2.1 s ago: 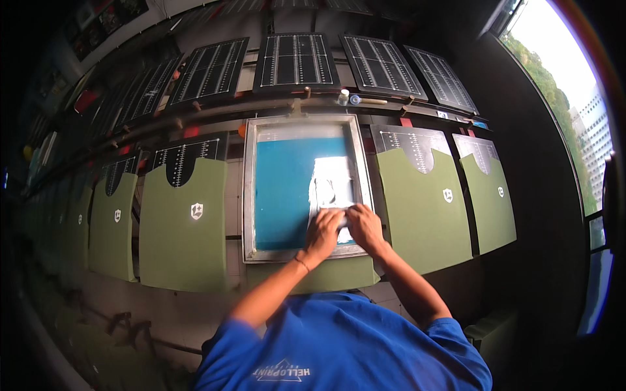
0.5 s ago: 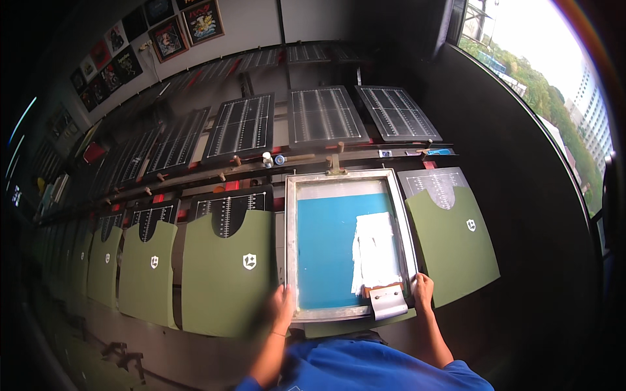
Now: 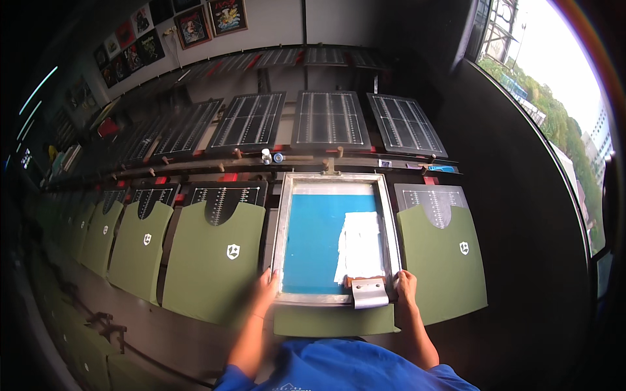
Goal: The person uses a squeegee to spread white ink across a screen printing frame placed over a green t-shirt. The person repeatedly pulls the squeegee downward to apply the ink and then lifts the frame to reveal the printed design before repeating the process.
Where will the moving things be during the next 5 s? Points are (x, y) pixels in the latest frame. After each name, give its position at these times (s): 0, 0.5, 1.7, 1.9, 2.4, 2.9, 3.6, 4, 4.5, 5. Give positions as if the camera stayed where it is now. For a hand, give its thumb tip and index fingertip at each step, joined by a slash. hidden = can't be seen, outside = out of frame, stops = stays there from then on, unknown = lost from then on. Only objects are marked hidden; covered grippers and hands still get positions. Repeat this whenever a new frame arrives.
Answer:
metal-handled squeegee: (369, 292) (369, 292) (363, 266) (364, 230) (364, 286) (363, 255) (365, 277) (364, 245) (368, 285) (371, 292)
left hand: (275, 271)/(270, 269) (262, 274)/(267, 273) (356, 304)/(360, 310) (357, 306)/(361, 311) (357, 313)/(345, 315) (356, 268)/(359, 253) (356, 286)/(359, 274) (360, 252)/(361, 242) (349, 303)/(357, 290) (260, 269)/(253, 267)
right hand: (399, 272)/(395, 273) (395, 272)/(391, 275) (373, 270)/(373, 269) (373, 235)/(371, 233) (371, 298)/(367, 288) (370, 260)/(364, 254) (370, 281)/(364, 275) (369, 245)/(367, 246) (368, 299)/(363, 287) (384, 272)/(381, 272)

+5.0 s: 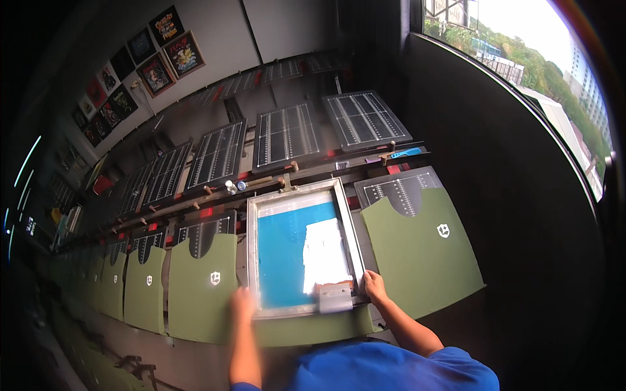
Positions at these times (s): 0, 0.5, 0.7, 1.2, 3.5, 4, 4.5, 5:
screen printing frame with blue mesh: (303, 246) (306, 248) (345, 244) (420, 222) (421, 222) (421, 222) (415, 224) (414, 225)
metal-handled squeegee: (335, 297) (335, 297) (335, 297) (335, 297) (448, 263) (451, 263) (444, 229) (438, 225)
left hand: (246, 289)/(242, 287) (251, 292)/(253, 293) (287, 294)/(286, 294) (375, 270)/(372, 274) unknown
right hand: (366, 272)/(365, 272) (373, 268)/(370, 272) (416, 264)/(412, 269) (476, 236)/(474, 244) (453, 279)/(452, 261) (458, 271)/(452, 262) (451, 231)/(450, 229) (444, 226)/(442, 225)

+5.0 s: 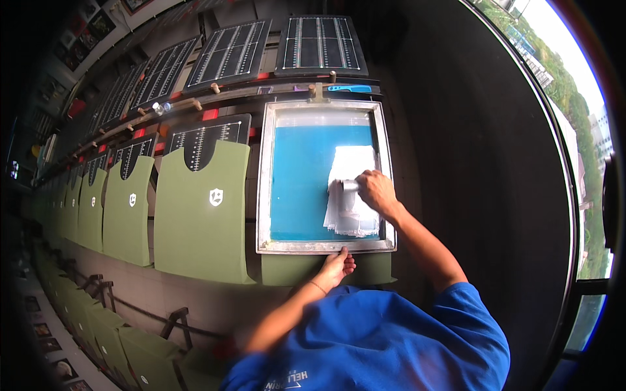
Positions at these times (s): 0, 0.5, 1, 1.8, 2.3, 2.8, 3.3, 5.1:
screen printing frame with blue mesh: (326, 175) (328, 175) (328, 175) (328, 175) (327, 175) (327, 175) (327, 175) outside
metal-handled squeegee: (351, 185) (354, 230) (358, 212) (359, 183) (356, 236) (359, 170) (358, 237) outside
left hand: (345, 245)/(350, 256) (349, 247)/(350, 229) (350, 220)/(357, 207) (354, 255)/(350, 262) (348, 254)/(351, 236) (351, 179)/(355, 170) (351, 250)/(349, 235) outside
right hand: (362, 188)/(361, 186) (363, 234)/(360, 223) (365, 213)/(362, 209) (372, 188)/(364, 181) (362, 246)/(359, 235) (365, 172)/(363, 172) (366, 253)/(361, 235) (231, 352)/(239, 349)

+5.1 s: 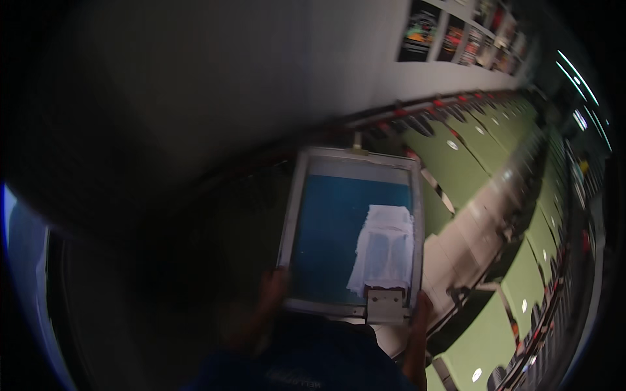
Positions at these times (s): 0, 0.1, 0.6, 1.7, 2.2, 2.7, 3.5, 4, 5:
screen printing frame with blue mesh: (352, 233) (315, 239) (280, 240) stops
metal-handled squeegee: (385, 304) (385, 304) (385, 304) (385, 304) (385, 304) (325, 276) (284, 222) (298, 254) (288, 227)
left hand: (280, 268)/(286, 272) (258, 289)/(262, 292) (241, 304)/(245, 306) (238, 312)/(242, 312) (265, 303)/(262, 303) (338, 291)/(346, 294) (335, 285)/(346, 289) stops
right hand: (422, 293)/(413, 294) (397, 271)/(389, 273) (362, 241)/(357, 245) (355, 248)/(353, 249) (354, 241)/(351, 246) (348, 278)/(336, 266) (314, 215)/(308, 213) (335, 247)/(334, 244) (316, 227)/(308, 222)

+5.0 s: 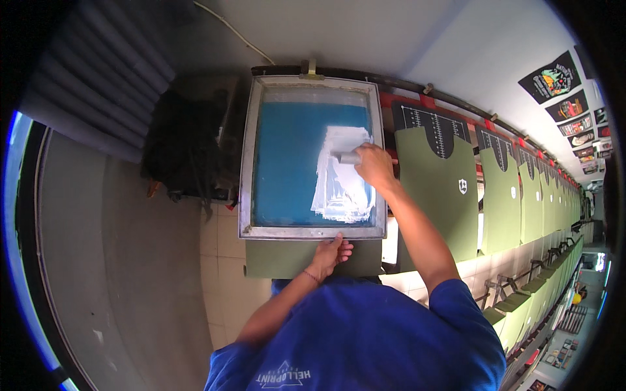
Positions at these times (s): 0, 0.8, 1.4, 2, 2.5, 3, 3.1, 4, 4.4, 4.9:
screen printing frame with blue mesh: (313, 155) (315, 156) (315, 156) (315, 156) (315, 156) (315, 156) (315, 156) (341, 160) (438, 174) (443, 165)
metal-handled squeegee: (349, 157) (348, 165) (345, 190) (343, 231) (348, 151) (345, 217) (343, 218) (460, 221) stops
left hand: (340, 233)/(347, 243) (341, 173)/(347, 161) (344, 202)/(348, 186) (336, 244)/(345, 227) (350, 165)/(353, 151) (340, 240)/(342, 223) (326, 230)/(323, 212) (263, 205)/(262, 206) (378, 213)/(368, 211) (388, 203)/(374, 202)
right hand: (360, 165)/(356, 155) (361, 171)/(358, 166) (356, 195)/(354, 187) (354, 237)/(350, 225) (354, 159)/(356, 152) (353, 240)/(351, 222) (358, 236)/(358, 218) (410, 207)/(404, 205) (475, 216)/(468, 214) (480, 206)/(473, 205)

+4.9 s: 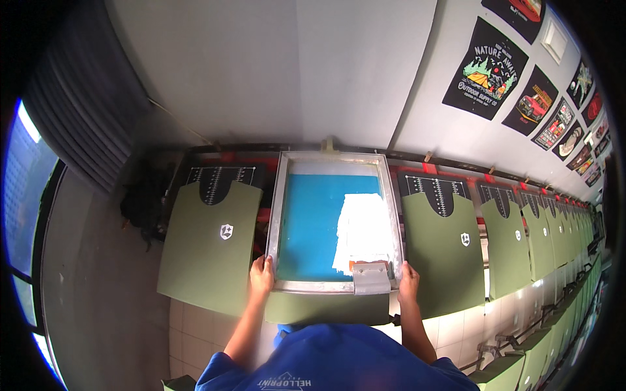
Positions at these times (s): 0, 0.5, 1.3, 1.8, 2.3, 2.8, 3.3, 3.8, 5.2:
metal-handled squeegee: (371, 277) (371, 277) (371, 277) (371, 277) (358, 277) (360, 211) (358, 274) (361, 235) (359, 222)
left hand: (269, 257)/(265, 256) (263, 254)/(260, 254) (259, 258)/(265, 262) (271, 274)/(274, 273) (347, 297)/(352, 305) (349, 288)/(355, 298) (349, 294)/(341, 285) (356, 247)/(358, 234) (355, 230)/(356, 220)
right hand: (405, 262)/(401, 263) (399, 263)/(395, 264) (397, 266)/(393, 270) (396, 266)/(392, 265) (363, 293)/(363, 275) (369, 219)/(369, 213) (364, 280)/(363, 273) (369, 240)/(368, 237) (367, 226)/(364, 221)

